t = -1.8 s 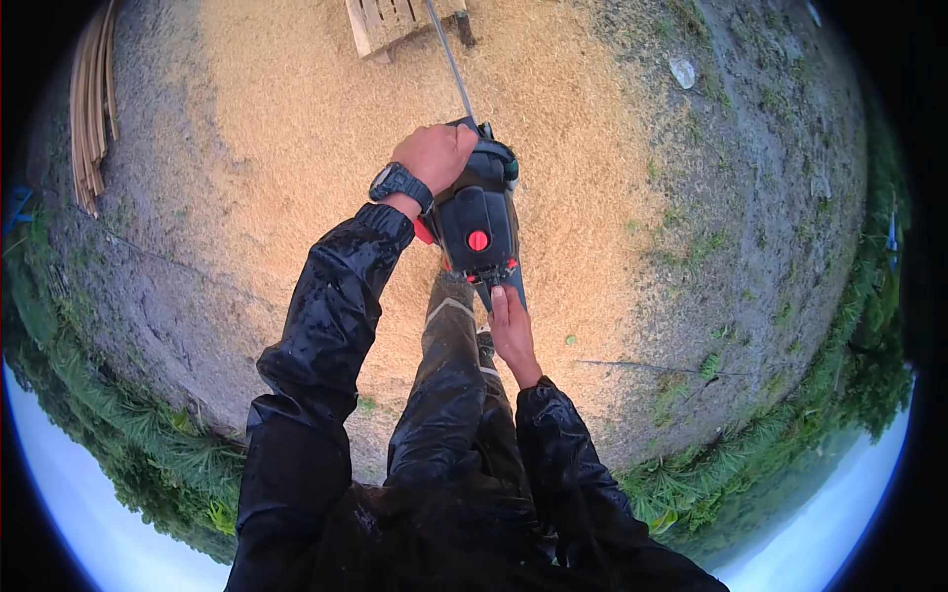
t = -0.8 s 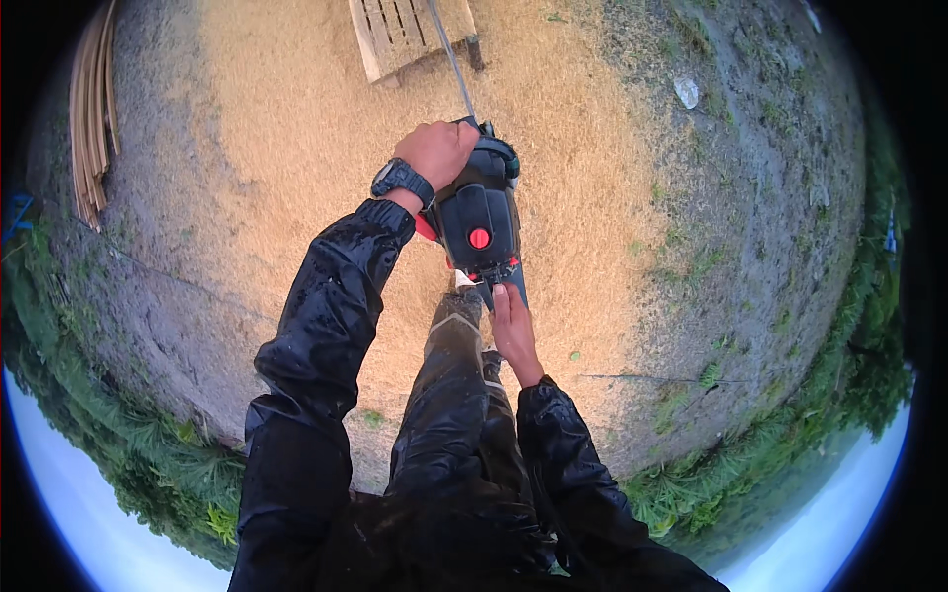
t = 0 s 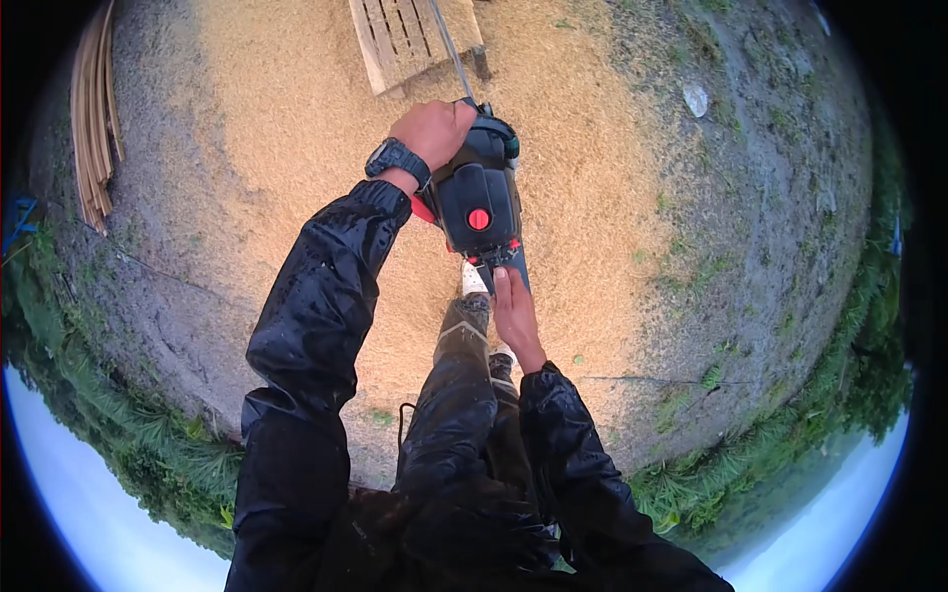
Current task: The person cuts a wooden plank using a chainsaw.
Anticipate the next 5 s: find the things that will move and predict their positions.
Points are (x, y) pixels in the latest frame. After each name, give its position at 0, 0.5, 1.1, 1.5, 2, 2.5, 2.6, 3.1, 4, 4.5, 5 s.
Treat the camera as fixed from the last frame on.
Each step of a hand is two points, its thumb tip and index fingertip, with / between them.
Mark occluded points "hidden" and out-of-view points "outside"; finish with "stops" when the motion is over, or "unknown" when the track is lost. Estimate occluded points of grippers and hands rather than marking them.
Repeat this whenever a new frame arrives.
black and red chainsaw: (474, 188) (467, 168) (454, 131) (451, 117) (452, 95) (439, 72) (440, 70) (434, 46) outside outside outside
left hand: (466, 113)/(452, 120) (457, 91)/(446, 97) (446, 55)/(433, 63) (439, 47)/(430, 50) (438, 22)/(425, 31) (428, 6)/(420, 12) (426, 5)/(421, 9) outside outside outside outside
right hand: (502, 269)/(497, 271) (497, 248)/(491, 254) (484, 216)/(481, 225) (479, 200)/(476, 209) (478, 176)/(474, 189) (470, 150)/(468, 167) (470, 147)/(467, 165) (465, 123)/(461, 139) (445, 65)/(443, 85) (436, 42)/(436, 63) (429, 20)/(428, 43)

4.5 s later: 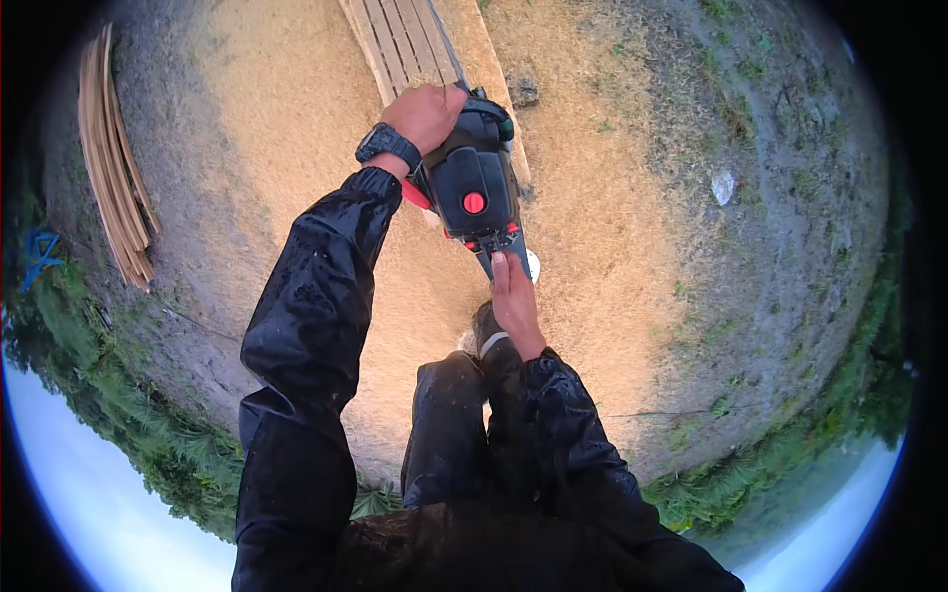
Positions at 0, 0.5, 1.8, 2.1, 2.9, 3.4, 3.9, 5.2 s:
black and red chainsaw: (470, 172) (462, 151) (439, 87) (436, 74) (428, 44) (422, 21) (412, 4) outside
left hand: (456, 98)/(445, 101) (451, 76)/(438, 81) (422, 21)/(415, 20) (419, 9)/(411, 9) outside outside outside outside
right hand: (501, 254)/(498, 256) (495, 234)/(491, 240) (474, 170)/(473, 181) (472, 155)/(470, 169) (463, 118)/(463, 134) (458, 92)/(456, 112) (447, 71)/(446, 90) (421, 8)/(425, 30)

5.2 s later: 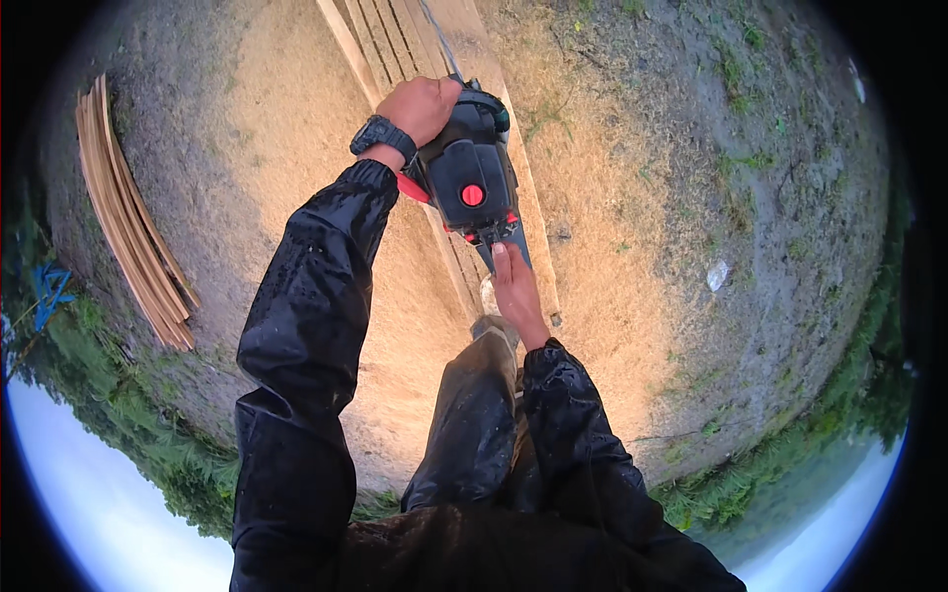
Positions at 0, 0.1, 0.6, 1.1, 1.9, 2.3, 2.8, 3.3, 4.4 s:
black and red chainsaw: (467, 164) (464, 164) (457, 144) (445, 126) (434, 93) (427, 80) (419, 55) (406, 25) outside
left hand: (450, 92)/(441, 94) (449, 88)/(438, 91) (436, 71)/(429, 73) (428, 51)/(421, 56) (418, 20)/(409, 24) (411, 8)/(403, 12) outside outside outside
right hand: (500, 244)/(496, 246) (499, 242)/(496, 245) (488, 226)/(485, 232) (480, 209)/(477, 216) (469, 177)/(467, 184) (463, 160)/(463, 170) (456, 130)/(456, 144) (447, 98)/(448, 114) (426, 53)/(428, 73)

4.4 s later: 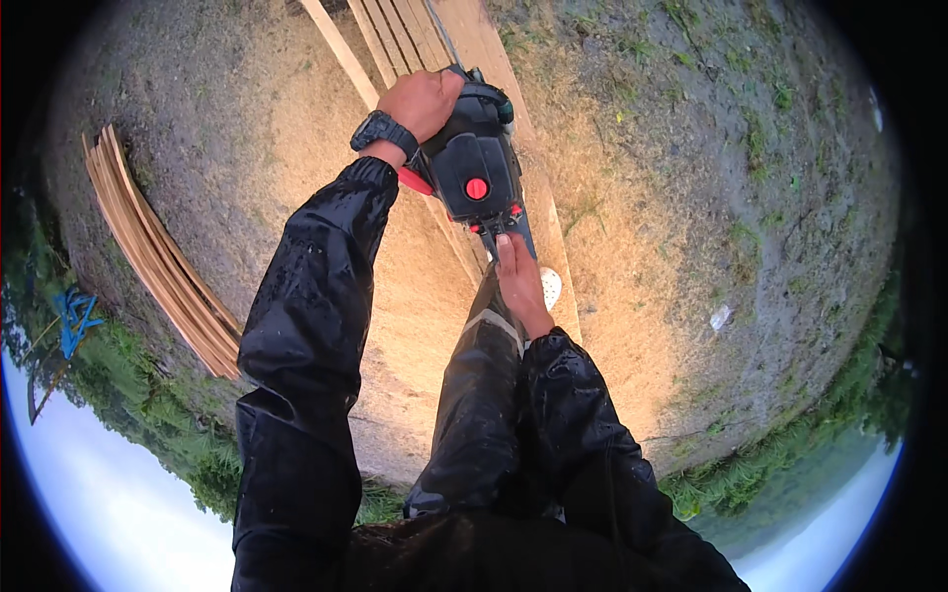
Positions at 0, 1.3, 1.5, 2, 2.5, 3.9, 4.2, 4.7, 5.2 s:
black and red chainsaw: (470, 157) (446, 137) (448, 117) (432, 84) (438, 94) (471, 173) (475, 186) (513, 279) (493, 220)
left hand: (453, 84)/(442, 85) (435, 56)/(424, 73) (433, 35)/(419, 55) (419, 9)/(405, 16) (414, 25)/(413, 27) (453, 85)/(438, 94) (451, 102)/(442, 105) (498, 201)/(484, 209) (482, 144)/(473, 143)
right hand: (505, 236)/(502, 236) (485, 211)/(485, 213) (483, 192)/(482, 195) (474, 163)/(472, 169) (479, 176)/(478, 184) (516, 267)/(513, 268) (519, 279)/(516, 281) (540, 352)/(535, 347) (532, 305)/(529, 307)

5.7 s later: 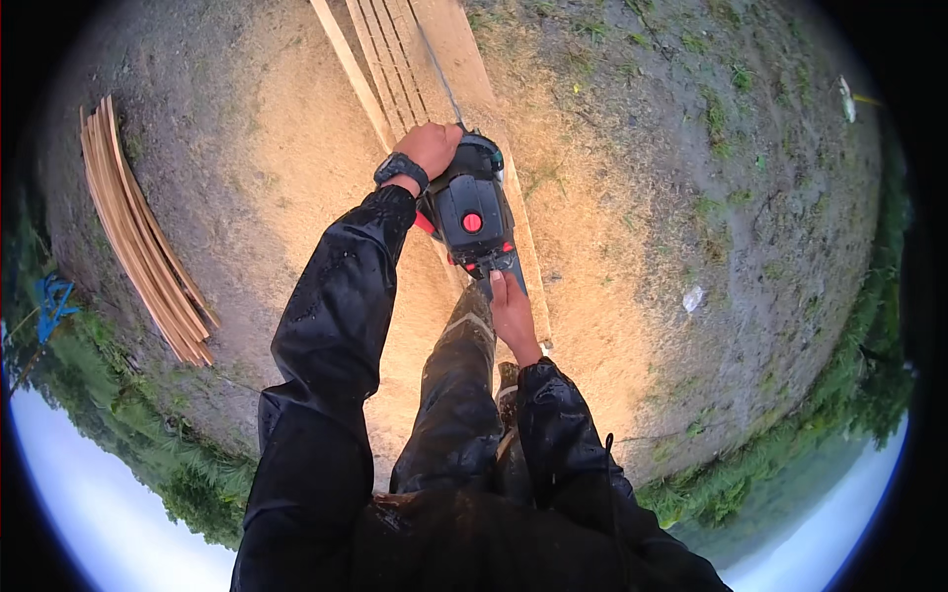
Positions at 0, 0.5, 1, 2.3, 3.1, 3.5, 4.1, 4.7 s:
black and red chainsaw: (467, 197) (505, 288) (516, 323) (514, 337) (514, 339) (525, 371) (534, 405) (524, 360)
left hand: (454, 133)/(445, 137) (500, 237)/(489, 237) (511, 277)/(502, 275) (509, 298)/(505, 293) (508, 296)/(505, 289) (521, 335)/(515, 331) (532, 380)/(525, 377) (520, 331)/(514, 327)
right hand: (498, 270)/(496, 274) (526, 343)/(521, 339) (535, 370)/(531, 364) (531, 381)/(527, 374) (531, 382)/(527, 376) (540, 406)/(535, 400) (546, 433)/(542, 426) (537, 392)/(534, 386)

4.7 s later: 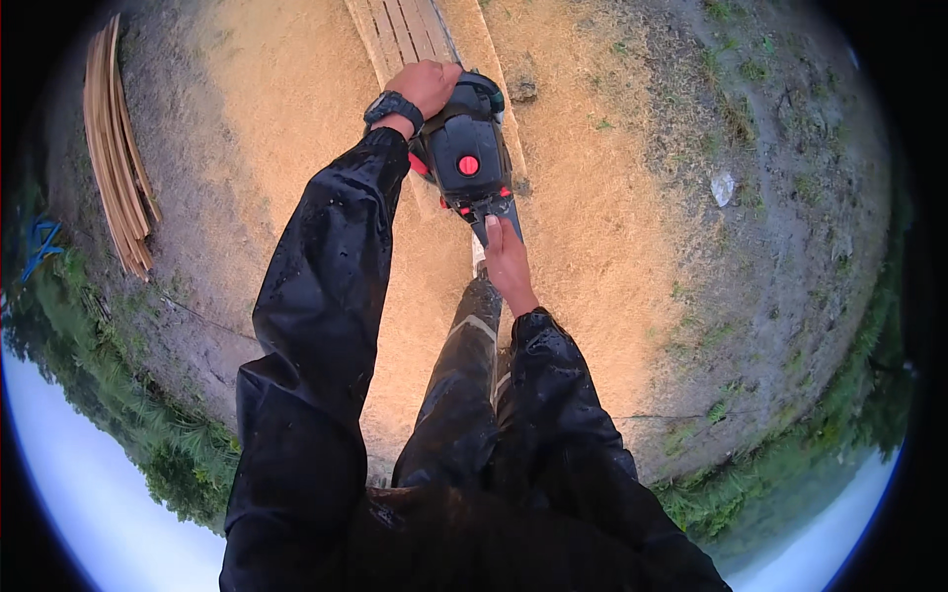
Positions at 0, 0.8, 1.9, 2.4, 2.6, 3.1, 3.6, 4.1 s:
black and red chainsaw: (462, 141) (497, 262) (479, 205) (506, 310) (532, 367) (509, 306) (518, 376) (539, 429)
left hand: (447, 73)/(441, 75) (490, 198)/(476, 199) (466, 123)/(459, 123) (495, 242)/(485, 237) (532, 309)/(512, 308) (508, 230)/(497, 228) (523, 312)/(511, 305) (530, 375)/(520, 367)
right hand: (493, 215)/(491, 220) (525, 328)/(520, 324) (520, 297)/(516, 300) (532, 382)/(528, 376) (549, 426)/(544, 416) (543, 389)/(537, 383) (547, 442)/(544, 433) (555, 487)/(550, 475)

